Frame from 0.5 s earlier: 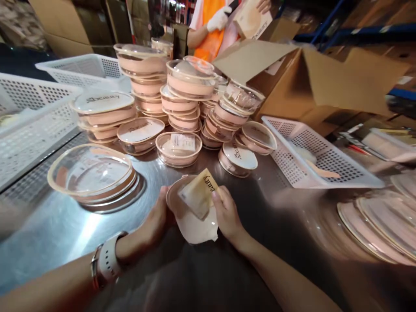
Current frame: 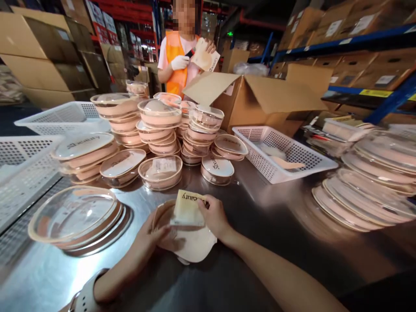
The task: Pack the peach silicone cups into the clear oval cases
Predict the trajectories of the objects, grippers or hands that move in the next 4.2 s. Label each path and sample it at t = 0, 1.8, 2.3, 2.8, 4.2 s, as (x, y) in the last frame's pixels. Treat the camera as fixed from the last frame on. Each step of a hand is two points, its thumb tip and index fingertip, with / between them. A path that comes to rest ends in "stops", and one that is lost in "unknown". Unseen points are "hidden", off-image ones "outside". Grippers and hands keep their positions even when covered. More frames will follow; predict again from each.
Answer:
peach silicone cup pair: (185, 236) (181, 226) (185, 244) (185, 242) (203, 187)
sachet with yellow beauty label: (188, 210) (181, 209) (187, 219) (185, 237) hidden
clear oval case: (78, 220) (78, 220) (78, 220) (78, 220) (152, 207)
left hand: (170, 217)/(173, 201) (164, 203)/(171, 200) (178, 221)/(175, 219) unknown
right hand: (199, 198)/(197, 205) (195, 208)/(200, 210) (196, 207)/(192, 201) (186, 215)/(188, 217) (218, 196)/(217, 180)

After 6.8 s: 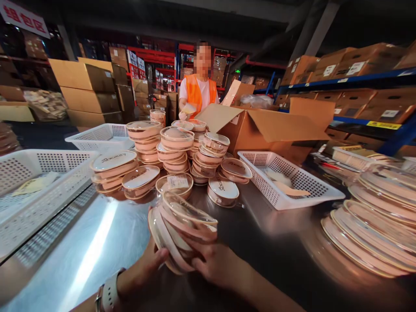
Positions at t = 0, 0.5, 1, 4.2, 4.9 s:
peach silicone cup pair: (181, 236) (181, 255) (159, 230) hidden hidden
clear oval case: (181, 234) (184, 250) (159, 233) (37, 257) (37, 257)
clear oval case: (174, 185) (174, 185) (174, 185) (174, 185) (177, 212)
right hand: (192, 258)/(177, 234) (172, 297)/(169, 251) outside/(155, 304) (188, 247)/(181, 247) (193, 227)/(192, 227)

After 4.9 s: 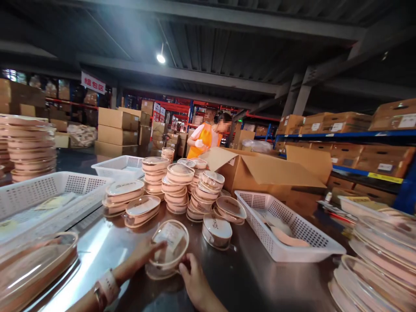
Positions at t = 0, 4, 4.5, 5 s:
clear oval case: (168, 247) (152, 224) stops
peach silicone cup pair: hidden (184, 261) (178, 299) (173, 277)
left hand: (167, 239)/(166, 236) (170, 265)/(170, 256) (161, 310)/(179, 251) (170, 246)/(159, 266)
right hand: (181, 264)/(179, 265) (200, 242)/(190, 270) unknown

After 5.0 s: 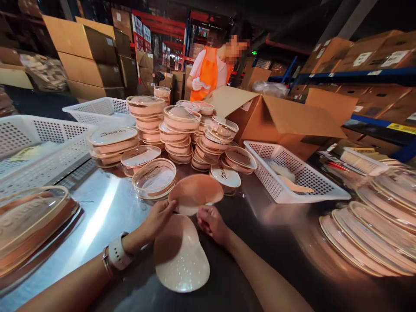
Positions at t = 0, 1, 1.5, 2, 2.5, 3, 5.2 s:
peach silicone cup pair: (186, 225) (175, 243) (179, 236) (183, 235) (183, 234) (187, 243) (196, 228)
left hand: (180, 199)/(171, 215) (190, 232)/(181, 243) unknown
right hand: (199, 211)/(199, 223) (183, 228)/(181, 230) (184, 227)/(184, 227) (186, 227)/(184, 232) (186, 226)/(188, 232) (192, 217)/(194, 222) (213, 194)/(209, 199)

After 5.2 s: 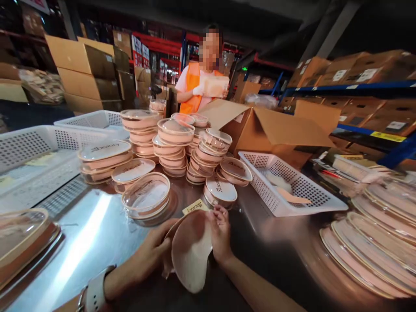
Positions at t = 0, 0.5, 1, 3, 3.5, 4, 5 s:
clear oval case: (147, 197) (149, 196) (156, 195) outside outside stops
peach silicone cup pair: (190, 249) (274, 178) (266, 165) stops
oval case with beauty card: (236, 170) (236, 170) (236, 170) (236, 170) (236, 170) (236, 170) (181, 219)
left hand: (177, 234)/(184, 224) (148, 205)/(150, 192) (152, 209)/(156, 197) unknown
right hand: (207, 210)/(203, 215) (281, 190)/(273, 190) (197, 218)/(197, 213) outside (274, 233)/(266, 213) (233, 195)/(230, 196) (201, 250)/(199, 246)

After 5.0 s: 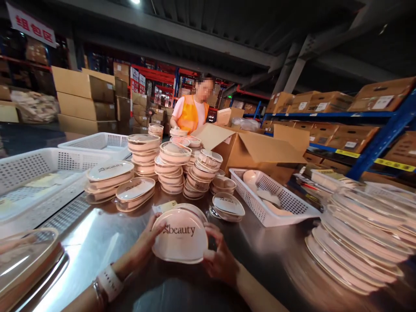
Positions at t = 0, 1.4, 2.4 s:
oval case with beauty card: (180, 235) (181, 232) (187, 240)
right hand: (202, 259)/(200, 255) (182, 260)/(182, 271) (201, 242)/(199, 223)

